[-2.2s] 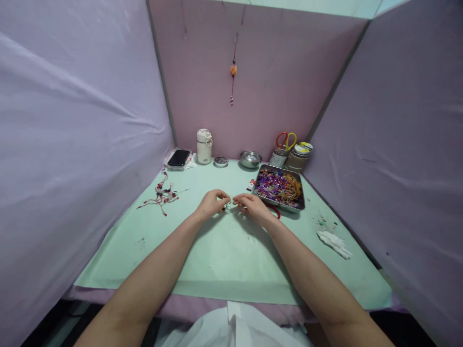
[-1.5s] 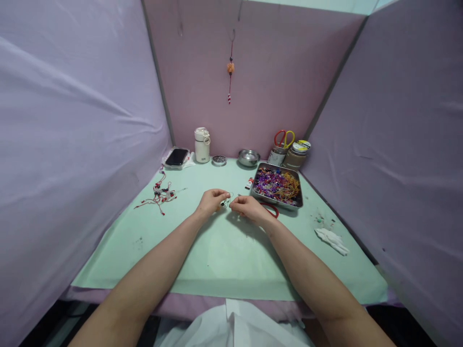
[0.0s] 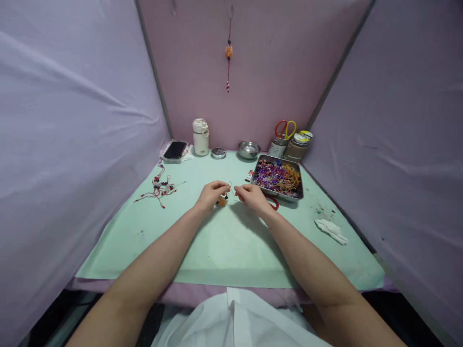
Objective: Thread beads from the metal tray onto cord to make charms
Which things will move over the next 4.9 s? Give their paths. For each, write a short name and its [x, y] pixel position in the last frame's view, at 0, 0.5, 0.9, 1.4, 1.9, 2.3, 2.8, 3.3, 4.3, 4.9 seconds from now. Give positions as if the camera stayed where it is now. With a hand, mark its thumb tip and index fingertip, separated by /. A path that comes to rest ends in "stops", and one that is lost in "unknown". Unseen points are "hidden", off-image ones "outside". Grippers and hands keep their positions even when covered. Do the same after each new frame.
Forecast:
right hand: [234, 187]/[236, 196] [234, 188]/[236, 190] [236, 188]/[234, 191] [235, 189]/[233, 191] [234, 189]/[232, 191] [233, 188]/[233, 191] [233, 187]/[233, 190] [234, 186]/[235, 187] [235, 188]/[238, 187] [235, 187]/[239, 186]

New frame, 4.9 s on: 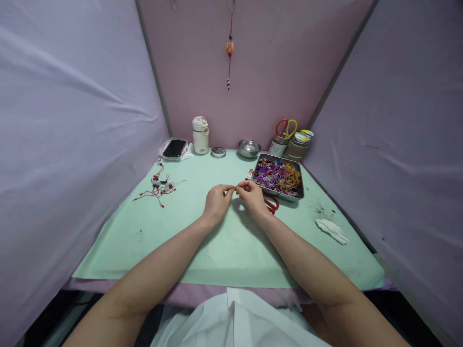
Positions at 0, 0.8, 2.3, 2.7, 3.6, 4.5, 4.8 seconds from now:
right hand: [235, 186]/[239, 186] [235, 188]/[235, 188] [237, 190]/[236, 191] [236, 191]/[236, 193] [234, 194]/[236, 198] [238, 184]/[238, 186] [236, 185]/[237, 187]

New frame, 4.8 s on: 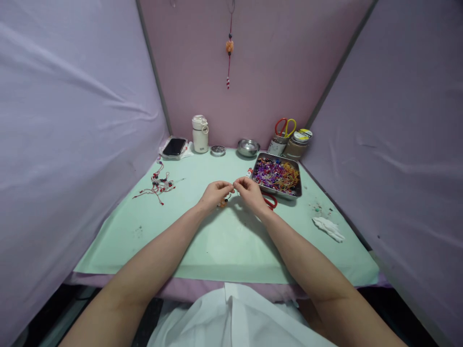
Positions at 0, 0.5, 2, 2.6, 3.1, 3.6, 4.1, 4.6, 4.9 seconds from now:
left hand: [235, 186]/[234, 191] [231, 182]/[229, 184] [232, 184]/[232, 187] [232, 185]/[231, 188] [232, 185]/[231, 187] [232, 186]/[232, 186] [232, 185]/[231, 186] [228, 184]/[228, 184] [228, 183]/[227, 184]

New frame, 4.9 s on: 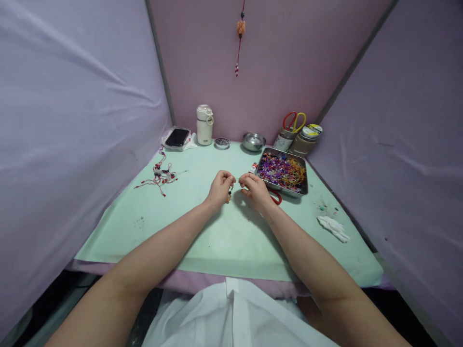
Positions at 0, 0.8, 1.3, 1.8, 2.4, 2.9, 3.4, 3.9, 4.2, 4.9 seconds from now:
left hand: [232, 177]/[231, 178] [235, 178]/[235, 178] [237, 179]/[236, 182] [238, 180]/[237, 183] [239, 181]/[238, 185] [239, 180]/[237, 183] [238, 181]/[236, 184] [238, 181]/[236, 182] stops
right hand: [242, 181]/[242, 181] [238, 177]/[238, 181] [239, 177]/[239, 181] [247, 175]/[239, 172] [242, 178]/[241, 181] [241, 180]/[240, 184] [241, 184]/[238, 183] [239, 181]/[240, 184] [240, 181]/[240, 174] [240, 178]/[238, 179]

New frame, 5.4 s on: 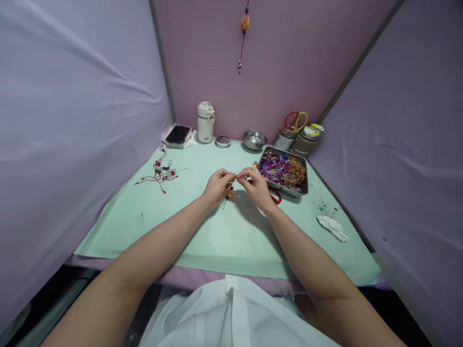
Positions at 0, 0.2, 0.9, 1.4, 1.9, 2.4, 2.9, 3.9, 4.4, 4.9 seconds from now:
left hand: [237, 175]/[232, 179] [237, 175]/[231, 179] [235, 175]/[229, 167] [237, 177]/[230, 170] [238, 178]/[232, 171] [238, 179]/[232, 171] [237, 179]/[230, 171] [233, 176]/[228, 169] [236, 179]/[232, 170] [237, 180]/[234, 176]

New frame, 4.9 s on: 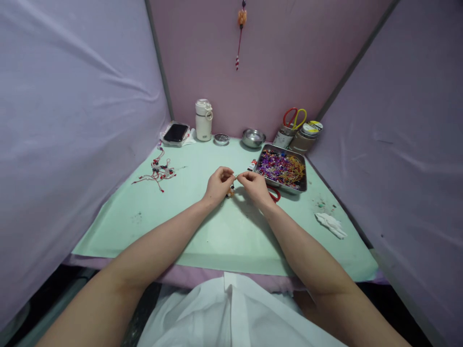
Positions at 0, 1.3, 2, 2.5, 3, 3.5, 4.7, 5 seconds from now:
cord charm with orange and dark beads: [231, 190] [230, 190] [231, 190] [231, 190] [231, 190] [231, 189] [231, 180] [229, 181]

